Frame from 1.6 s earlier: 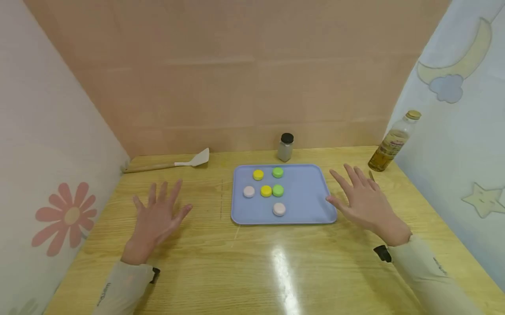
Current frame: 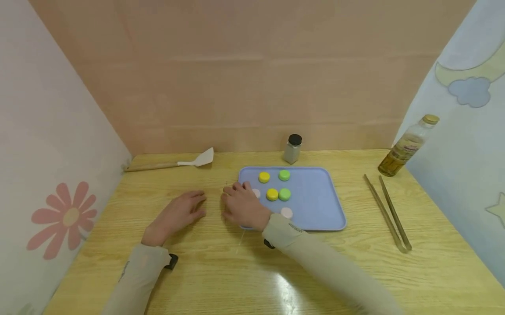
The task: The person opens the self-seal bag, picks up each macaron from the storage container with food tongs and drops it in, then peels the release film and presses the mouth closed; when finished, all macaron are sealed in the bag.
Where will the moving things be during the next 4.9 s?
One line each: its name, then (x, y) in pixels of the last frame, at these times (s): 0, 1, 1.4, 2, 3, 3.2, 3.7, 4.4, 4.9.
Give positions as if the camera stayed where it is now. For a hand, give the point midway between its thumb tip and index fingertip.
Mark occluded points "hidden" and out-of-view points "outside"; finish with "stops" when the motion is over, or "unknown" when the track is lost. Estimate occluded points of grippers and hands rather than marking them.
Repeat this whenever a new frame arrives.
left hand: (207, 206) (204, 207) (200, 208) (195, 198) (192, 198) stops
right hand: (226, 211) (227, 212) (227, 212) (227, 213) (227, 210) (229, 206) (249, 202) (334, 222) (392, 243)

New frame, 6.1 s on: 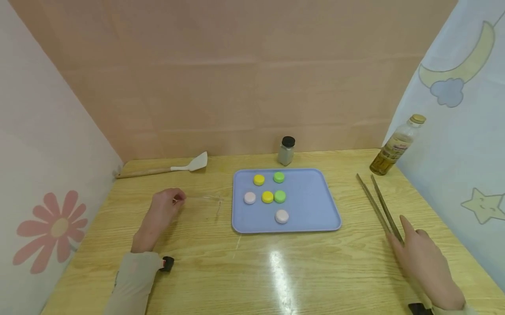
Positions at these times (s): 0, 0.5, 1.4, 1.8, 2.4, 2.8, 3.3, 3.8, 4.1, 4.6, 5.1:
metal food tongs: (384, 214) (384, 213) (383, 212) (385, 208) (384, 206) (371, 207) (350, 215) (338, 230) (331, 231) (322, 228) (323, 227)
right hand: (403, 227) (393, 215) (394, 219) (398, 216) (396, 215) (386, 216) (369, 228) (361, 242) (352, 241) (340, 238) (339, 236)

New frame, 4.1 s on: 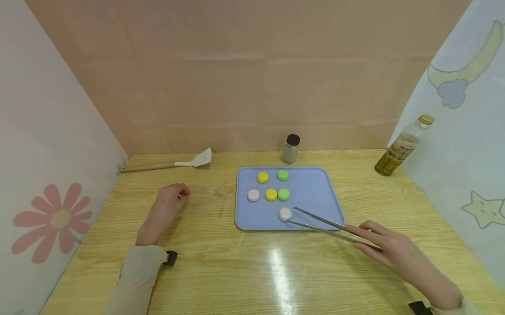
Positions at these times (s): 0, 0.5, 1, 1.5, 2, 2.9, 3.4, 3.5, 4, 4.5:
metal food tongs: (336, 230) (327, 227) (328, 226) (311, 218) (282, 203) (250, 204) (236, 204) (233, 204) stops
pink macaron: (285, 214) (284, 213) (283, 209) (267, 204) (240, 195) (212, 202) (198, 203) (195, 203) (187, 207) (187, 210)
right hand: (357, 241) (344, 238) (344, 236) (327, 226) (294, 210) (262, 209) (245, 208) (243, 208) (233, 209) (237, 210)

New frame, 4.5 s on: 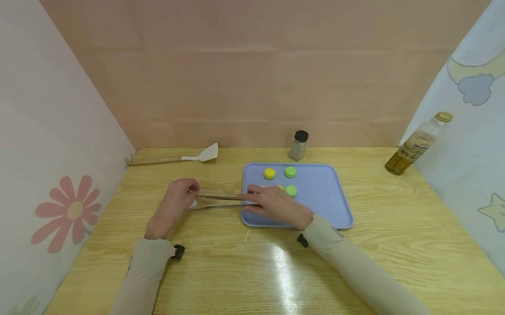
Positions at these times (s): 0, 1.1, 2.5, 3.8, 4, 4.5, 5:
metal food tongs: (236, 202) (295, 213) (338, 218) (330, 213) (327, 212) (301, 214) (278, 205)
green macaron: (291, 191) (291, 191) (291, 191) (293, 190) (289, 189) (259, 199) (237, 194)
right hand: (243, 206) (308, 221) (356, 232) (342, 221) (340, 221) (315, 223) (290, 213)

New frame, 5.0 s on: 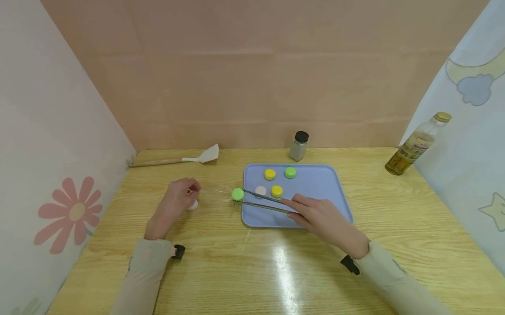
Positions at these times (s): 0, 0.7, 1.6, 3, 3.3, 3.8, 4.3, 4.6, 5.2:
metal food tongs: (278, 206) (255, 200) (232, 195) (246, 201) (263, 205) (294, 211) (326, 219) (333, 221) (321, 214)
green macaron: (238, 194) (215, 194) (200, 190) hidden (192, 190) stops
right hand: (290, 213) (263, 205) (241, 198) (256, 207) (271, 211) (306, 219) (341, 231) (346, 233) (335, 225)

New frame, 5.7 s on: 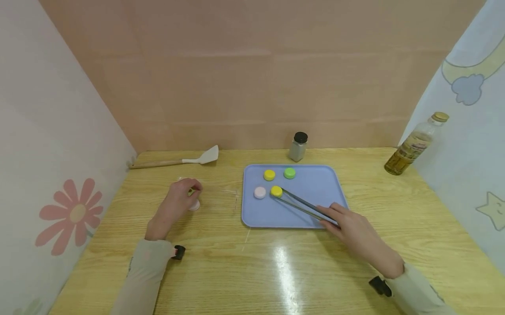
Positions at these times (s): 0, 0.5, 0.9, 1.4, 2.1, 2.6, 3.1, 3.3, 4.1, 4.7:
metal food tongs: (312, 211) (314, 211) (303, 213) (279, 212) (250, 209) (241, 208) (243, 209) (251, 209) (291, 212) (312, 217)
yellow macaron: (276, 192) (276, 190) (262, 193) (238, 199) (211, 204) (205, 206) stops
right hand: (324, 219) (326, 220) (316, 221) (290, 219) (259, 214) (252, 214) (254, 214) (260, 215) (303, 220) (326, 226)

